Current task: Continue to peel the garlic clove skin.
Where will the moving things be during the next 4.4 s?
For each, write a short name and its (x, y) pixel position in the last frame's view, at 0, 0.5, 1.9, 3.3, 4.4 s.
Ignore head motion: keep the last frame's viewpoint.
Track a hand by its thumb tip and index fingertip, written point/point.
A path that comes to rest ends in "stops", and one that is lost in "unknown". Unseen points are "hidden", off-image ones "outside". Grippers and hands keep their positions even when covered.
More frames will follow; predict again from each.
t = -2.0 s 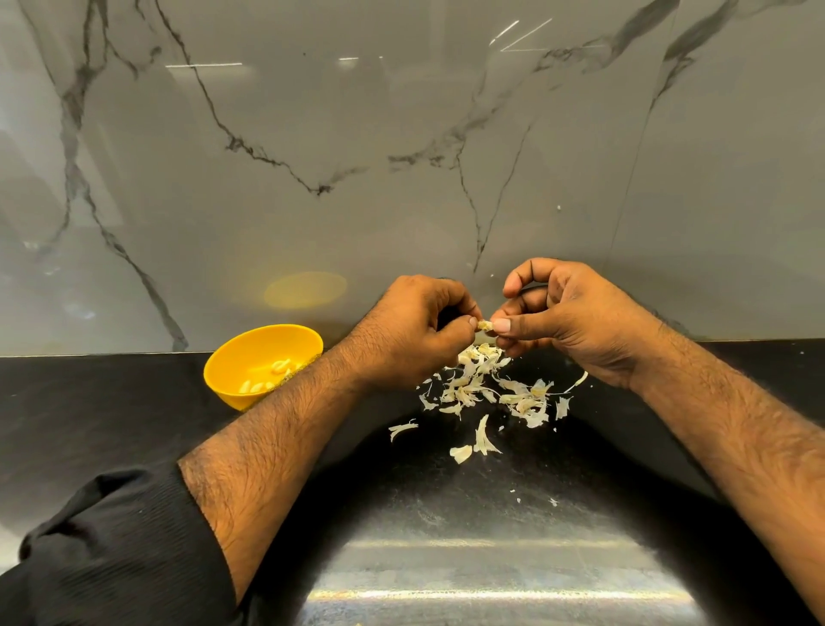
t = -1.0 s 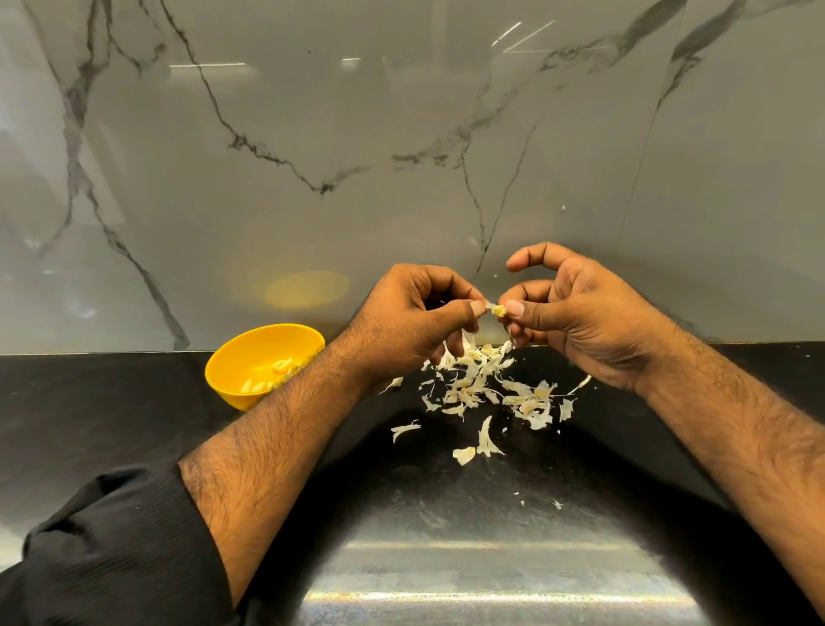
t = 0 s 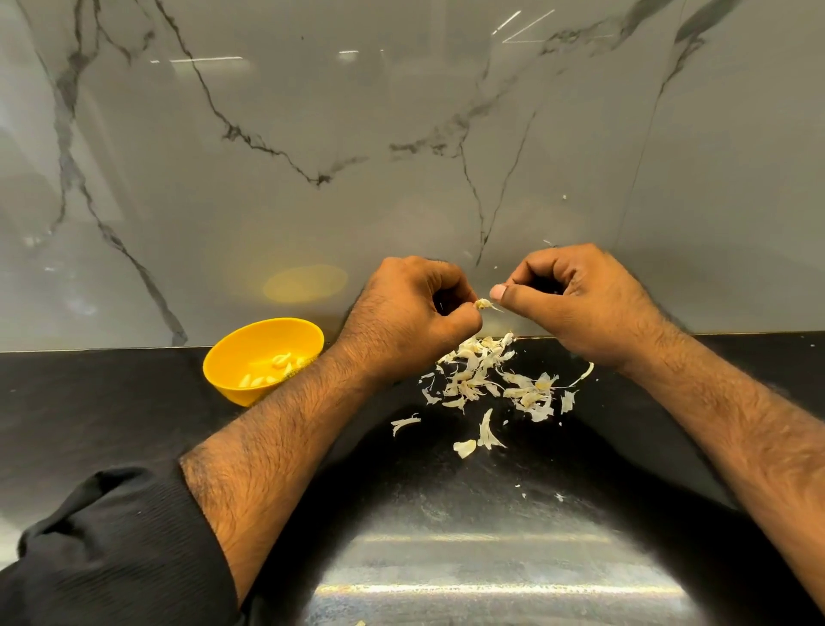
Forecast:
small garlic clove: (483, 305) (487, 310) (502, 297) (499, 289) (487, 287)
left hand: (473, 304)/(473, 310) (483, 312)/(482, 315) (458, 300)/(460, 304) (487, 299)/(483, 290) (476, 294)/(467, 265)
right hand: (494, 287)/(510, 305) (489, 302)/(493, 312) (514, 292)/(507, 311) (507, 293)/(495, 310) (502, 298)/(494, 305)

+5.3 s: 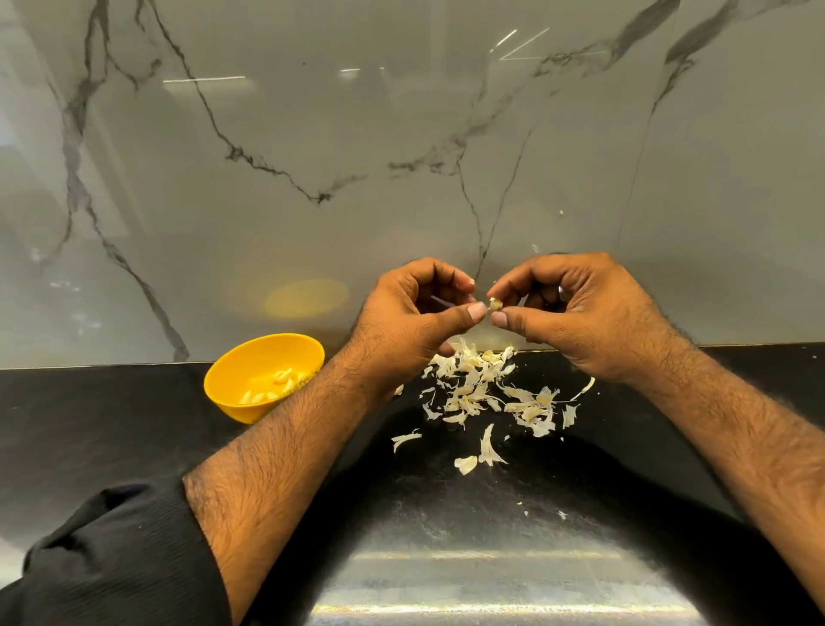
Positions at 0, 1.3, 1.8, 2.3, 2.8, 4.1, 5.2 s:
small garlic clove: (495, 305) (504, 278) (504, 287) hidden hidden (474, 302) (474, 465)
left hand: (473, 309)/(465, 295) (465, 319)/(468, 314) (461, 302)/(463, 292) (451, 313)/(440, 315) (440, 311)/(425, 318) (462, 311)/(461, 303) (451, 314)/(434, 314)
right hand: (497, 317)/(495, 299) (523, 290)/(508, 272) (517, 297)/(510, 287) (493, 328)/(501, 333) (456, 372)/(444, 370) (494, 309)/(489, 277) (474, 391)/(475, 382)

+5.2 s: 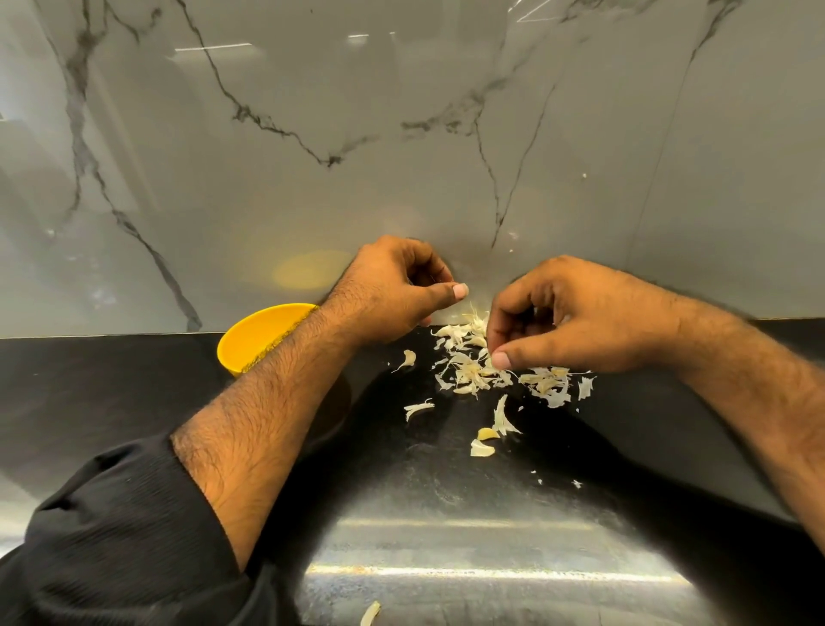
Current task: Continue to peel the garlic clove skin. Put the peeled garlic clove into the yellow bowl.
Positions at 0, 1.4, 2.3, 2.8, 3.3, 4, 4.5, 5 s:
small garlic clove: (487, 434) hidden (381, 303) hidden hidden hidden hidden hidden
garlic clove with pointed tip: (407, 359) (407, 359) (407, 359) (407, 359) (410, 359) (380, 354) (547, 319) hidden
left hand: (465, 284)/(447, 284) (467, 289)/(450, 289) (316, 227)/(303, 239) (291, 218)/(276, 233) (322, 233)/(310, 240) (345, 246)/(334, 251) (501, 270)/(481, 275) (499, 285)/(479, 291)
right hand: (489, 360)/(489, 351) (450, 401)/(459, 399) (384, 299)/(387, 296) (323, 320)/(332, 310) (392, 345)/(409, 336) (381, 343)/(389, 335) (547, 324)/(544, 318) (557, 339)/(553, 342)

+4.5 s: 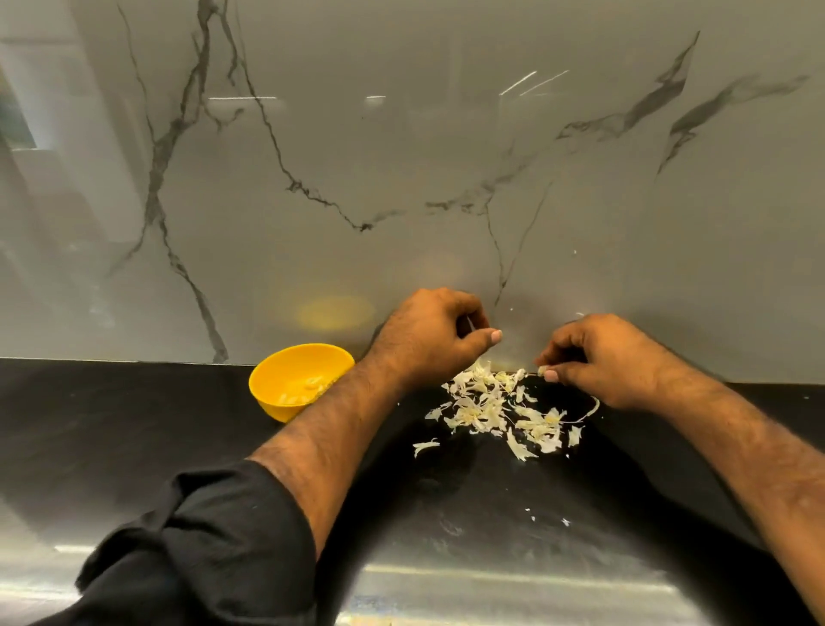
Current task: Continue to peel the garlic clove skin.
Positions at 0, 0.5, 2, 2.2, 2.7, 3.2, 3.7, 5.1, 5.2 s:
garlic clove with pointed tip: (541, 372) hidden (539, 324) (536, 324) (518, 344) (512, 353) (507, 350) (521, 341) (526, 332)
left hand: (503, 327)/(485, 330) (500, 340)/(483, 343) (487, 352)/(482, 360) (495, 367)/(477, 357) (503, 331)/(502, 331) (498, 341)/(499, 347) (491, 334)/(492, 341) (492, 345)/(491, 356) (489, 347)/(488, 356)
right hand: (542, 376)/(540, 371) (551, 390)/(547, 392) (548, 337)/(530, 331) (549, 337)/(530, 327) (532, 352)/(522, 348) (520, 352)/(520, 349) (517, 351)/(515, 344) (530, 342)/(517, 355) (532, 336)/(521, 355)

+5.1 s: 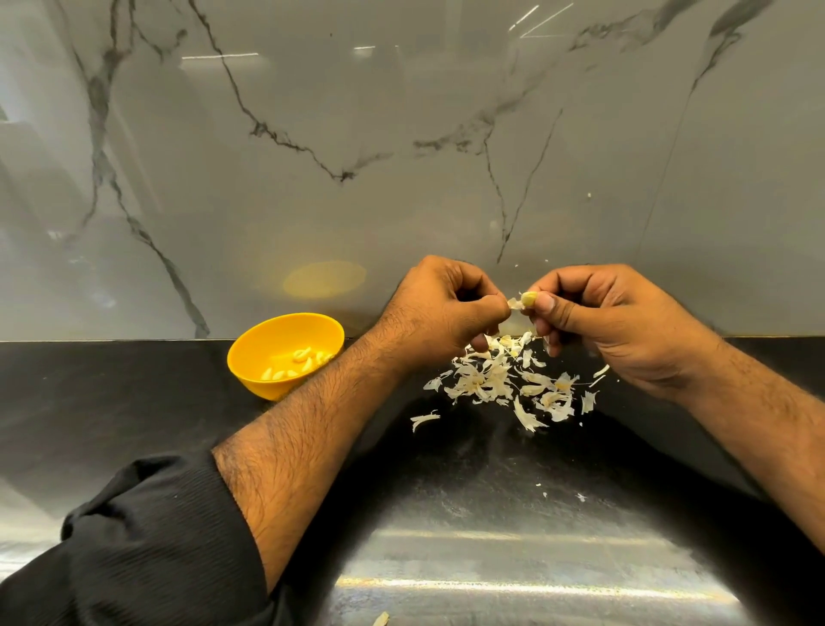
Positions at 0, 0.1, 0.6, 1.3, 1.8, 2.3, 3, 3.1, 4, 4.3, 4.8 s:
garlic clove with pointed tip: (528, 299) (535, 288) (527, 282) (519, 307) (523, 297) (521, 292) (512, 278) (514, 278) (534, 295) (538, 300) (536, 283)
left hand: (496, 306)/(495, 318) (493, 308)/(492, 319) (517, 300)/(517, 288) (504, 310)/(517, 298) (519, 309)/(516, 287) (516, 303)/(512, 291) (500, 285)/(498, 273) (499, 287)/(500, 274) (528, 297)/(525, 295) (533, 298)/(529, 301) (519, 290)/(518, 288)
right hand: (539, 300)/(524, 316) (541, 293)/(529, 316) (540, 288)/(523, 313) (529, 311)/(526, 311) (537, 305)/(527, 308) (546, 290)/(537, 301) (538, 318)/(529, 305) (554, 304)/(548, 295) (536, 283)/(536, 297) (540, 284)/(536, 306) (545, 281)/(536, 303)

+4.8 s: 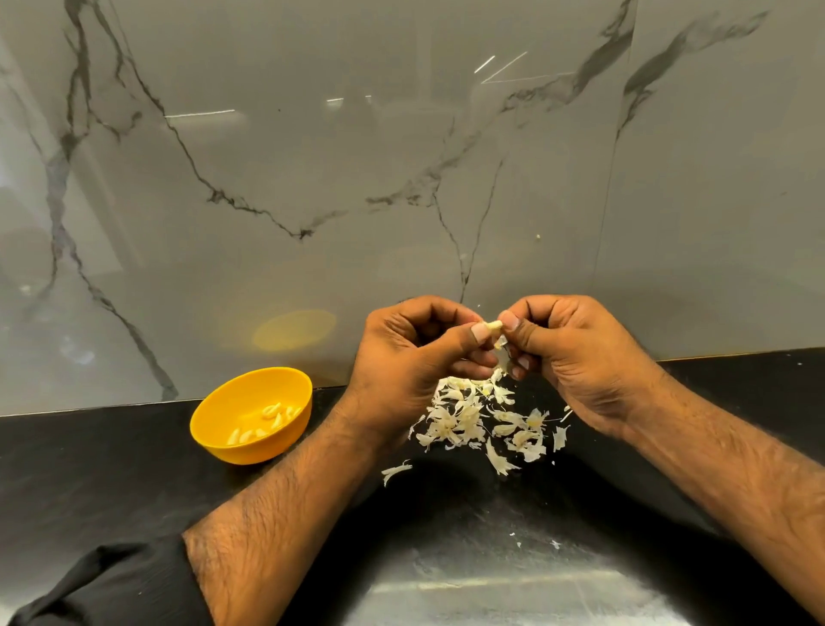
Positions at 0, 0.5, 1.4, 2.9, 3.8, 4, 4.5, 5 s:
garlic clove with pointed tip: (494, 325) (476, 327) (490, 331) (491, 333) (486, 341) (486, 341) (480, 334) (467, 316)
left hand: (477, 334)/(477, 331) (464, 323)/(473, 332) (476, 340)/(477, 330) (478, 343)/(478, 335) (478, 351)/(476, 345) (476, 352)/(473, 345) (470, 346)/(466, 335) (454, 328)/(461, 320)
right hand: (502, 322)/(497, 344) (509, 334)/(499, 331) (506, 328)/(493, 329) (501, 332)/(490, 331) (496, 333)/(490, 342) (496, 331)/(495, 343) (506, 355)/(499, 347) (508, 366)/(512, 326)

